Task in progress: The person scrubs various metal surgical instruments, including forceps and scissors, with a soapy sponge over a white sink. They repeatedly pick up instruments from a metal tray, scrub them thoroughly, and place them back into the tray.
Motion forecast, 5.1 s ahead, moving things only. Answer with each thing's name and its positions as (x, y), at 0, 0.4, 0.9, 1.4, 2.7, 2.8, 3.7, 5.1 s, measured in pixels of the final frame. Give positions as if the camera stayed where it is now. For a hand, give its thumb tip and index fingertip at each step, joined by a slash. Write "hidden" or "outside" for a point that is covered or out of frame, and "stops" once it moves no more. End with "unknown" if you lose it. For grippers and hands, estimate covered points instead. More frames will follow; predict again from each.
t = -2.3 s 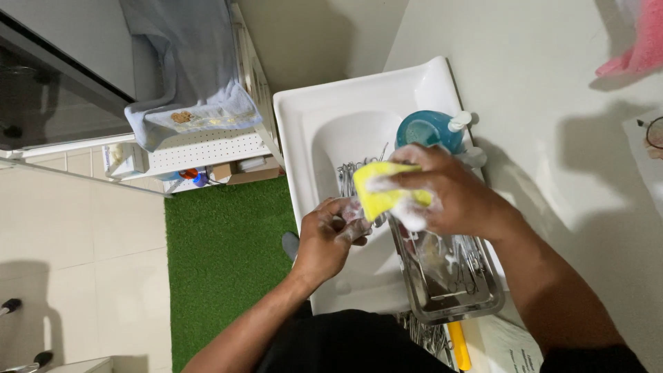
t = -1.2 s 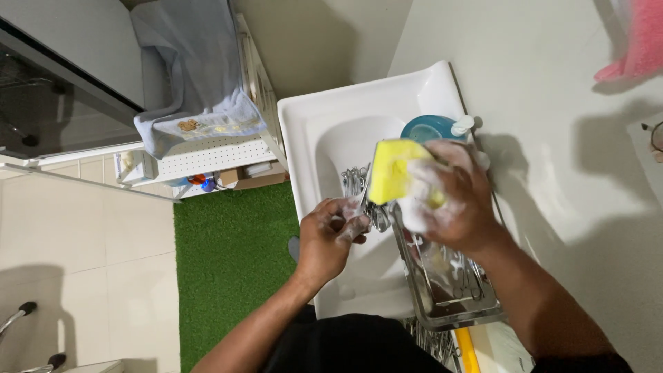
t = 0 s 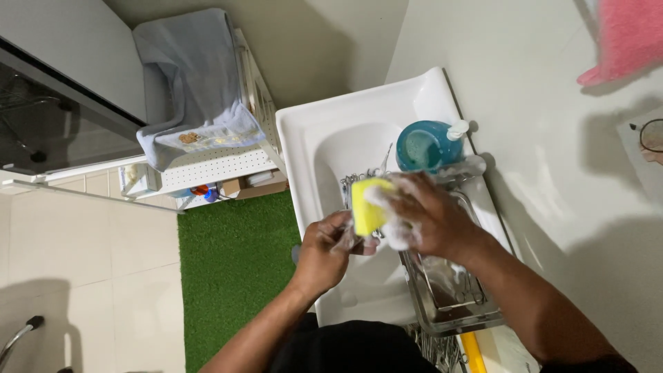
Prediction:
yellow and green sponge: (375, 206) (427, 186) (440, 163) (407, 177) (381, 163) (438, 124) (399, 165) (378, 176)
thin metal instrument with bent tip: (353, 221) (373, 196) (376, 195) (369, 179) (362, 189) (367, 172) (366, 177) (361, 203)
left hand: (362, 227)/(372, 218) (362, 230)/(367, 222) (360, 232)/(367, 221) (364, 214)/(370, 208) (345, 211)/(353, 210) (347, 211)/(355, 209) (356, 221)/(357, 220) (358, 230)/(362, 216)
right hand: (385, 229)/(379, 182) (459, 169)/(418, 155) (462, 158)/(419, 142) (419, 175)/(398, 142) (405, 176)/(383, 129) (419, 161)/(420, 109) (387, 178)/(383, 144) (396, 202)/(375, 160)

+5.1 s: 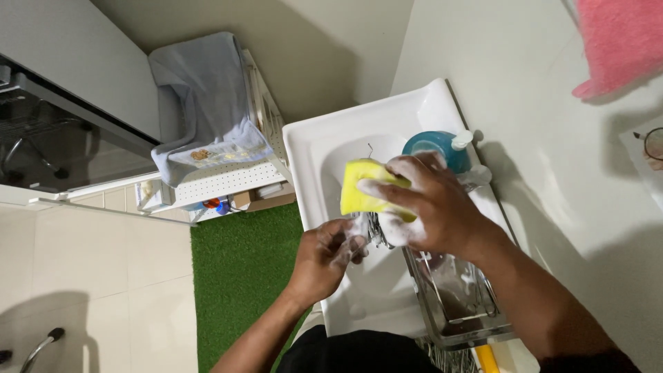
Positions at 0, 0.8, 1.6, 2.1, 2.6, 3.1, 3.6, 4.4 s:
yellow and green sponge: (373, 189) (405, 182) (426, 175) (377, 217) (394, 205) (392, 196) (414, 181) (516, 236)
thin metal instrument with bent tip: (358, 216) (371, 199) (373, 209) (369, 188) (362, 212) (363, 211) (365, 199) (364, 212)
left hand: (356, 242)/(361, 228) (357, 227)/(365, 224) (357, 232)/(363, 245) (354, 236)/(356, 217) (357, 232)/(364, 221) (354, 230)/(367, 228) (357, 214)/(365, 217) (373, 234)/(371, 227)
right hand: (392, 213)/(369, 174) (405, 224)/(425, 146) (444, 207)/(421, 159) (393, 237)/(384, 199) (433, 236)/(396, 187) (431, 226)/(405, 178) (414, 213)/(420, 179) (521, 245)/(517, 216)

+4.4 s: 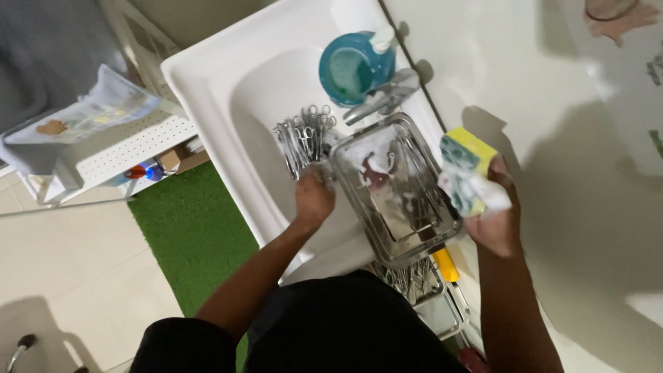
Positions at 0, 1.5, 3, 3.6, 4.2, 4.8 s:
yellow and green sponge: (467, 169) (435, 183) (337, 177) (303, 170) (303, 156) (295, 143)
slender metal tweezers: hidden hidden (322, 209) (304, 197) (298, 188) (292, 185)
left hand: (327, 183)/(325, 175) (391, 155)/(381, 159) (324, 213)/(333, 200) (294, 218)/(304, 202) (292, 211)/(304, 196) (286, 211)/(300, 197)
right hand: (473, 180)/(467, 144) (463, 175)/(451, 155) (349, 204)/(330, 169) (315, 201)/(302, 163) (311, 195)/(307, 146) (306, 186)/(309, 129)

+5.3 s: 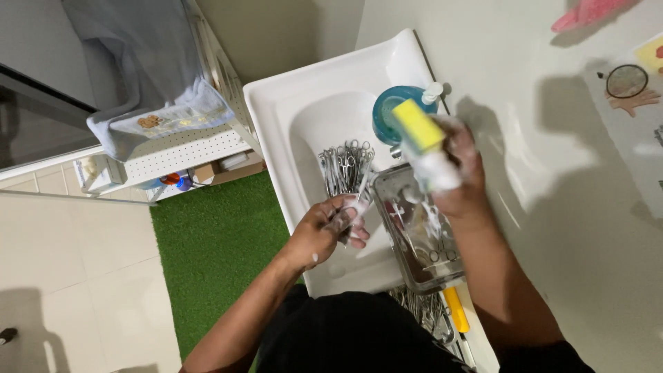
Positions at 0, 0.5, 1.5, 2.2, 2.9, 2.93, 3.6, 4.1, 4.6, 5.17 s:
yellow and green sponge: (417, 131) (400, 139) (416, 163) (372, 178) (376, 187) (374, 186) (345, 203) (393, 127) (380, 140) (432, 161)
slender metal tweezers: (362, 189) (362, 183) (335, 183) (334, 185) (338, 188) (338, 192) (351, 170) (354, 179) (351, 184) (342, 182)
left hand: (352, 211)/(366, 205) (349, 210)/(365, 204) (340, 190)/(352, 180) (341, 187)/(350, 181) (314, 195)/(332, 192) (318, 199)/(333, 197) (335, 207)/(345, 190) (340, 218)/(349, 207) (342, 216)/(348, 206) (338, 208)/(349, 190)
right hand: (429, 177)/(416, 131) (413, 181)/(407, 144) (434, 191)/(401, 149) (375, 194)/(370, 147) (390, 188)/(365, 165) (391, 182)/(364, 164) (363, 223)/(348, 186) (395, 157)/(410, 111) (377, 178)/(370, 137) (448, 158)/(401, 124)

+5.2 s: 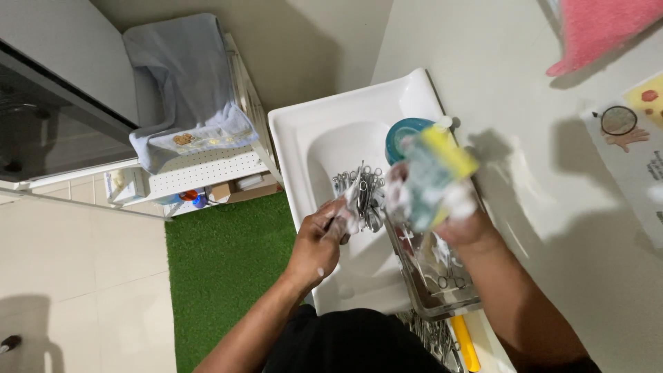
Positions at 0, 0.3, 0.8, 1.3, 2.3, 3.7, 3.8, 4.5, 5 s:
yellow and green sponge: (436, 174) (373, 214) (382, 191) (407, 179) (378, 199) (396, 172) (425, 142) (442, 193) (452, 207)
slender metal tweezers: (352, 194) (347, 220) (354, 213) (343, 189) (363, 226) (372, 210) (376, 198) (341, 213) (354, 210)
left hand: (348, 218)/(358, 202) (351, 227)/(364, 214) (353, 228)/(364, 218) (342, 210)/(347, 204) (360, 241)/(366, 233) (357, 235)/(370, 226) (354, 233)/(368, 225) (347, 226)/(344, 222) (354, 216)/(355, 209)
right hand: (451, 172)/(409, 141) (388, 242)/(380, 193) (405, 225)/(396, 179) (437, 185)/(401, 163) (387, 232)/(380, 206) (401, 195)/(402, 164) (415, 183)/(423, 150) (432, 195)/(431, 177) (455, 210)/(448, 192)

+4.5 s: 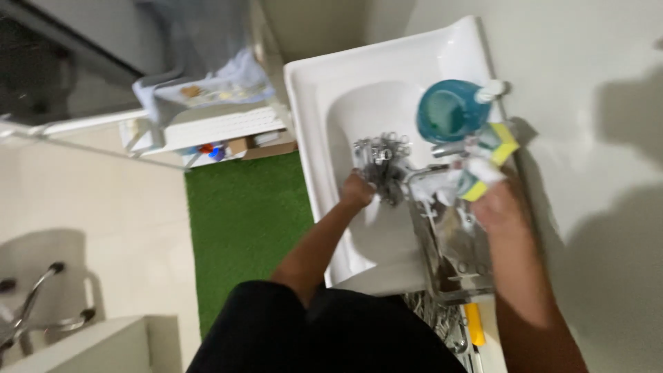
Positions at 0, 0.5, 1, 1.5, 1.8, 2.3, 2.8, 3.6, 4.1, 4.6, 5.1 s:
yellow and green sponge: (487, 162) (496, 180) (518, 216) (497, 234) (484, 242) (471, 239) (472, 239) (453, 216) (398, 185) (401, 141) (385, 161)
slender metal tweezers: (365, 174) (379, 173) hidden hidden hidden hidden hidden hidden hidden hidden hidden
small metal scissors: hidden hidden hidden hidden hidden hidden hidden (418, 211) (377, 207) (359, 177) (355, 195)
left hand: (369, 188)/(367, 184) (378, 180)/(381, 172) (452, 232)/(453, 227) (450, 242)/(447, 221) (445, 237)/(436, 218) (454, 240)/(437, 229) (435, 243)/(432, 238) (409, 204)/(415, 187) (380, 198)/(395, 191) (360, 189)/(371, 171) (362, 197)/(372, 179)
right hand: (474, 164)/(475, 142) (500, 184)/(493, 161) (515, 213)/(509, 198) (495, 242)/(500, 219) (480, 238)/(475, 234) (466, 232)/(456, 238) (469, 232)/(458, 231) (468, 208)/(440, 204) (405, 213)/(400, 171) (403, 167)/(413, 123) (387, 186)/(389, 141)

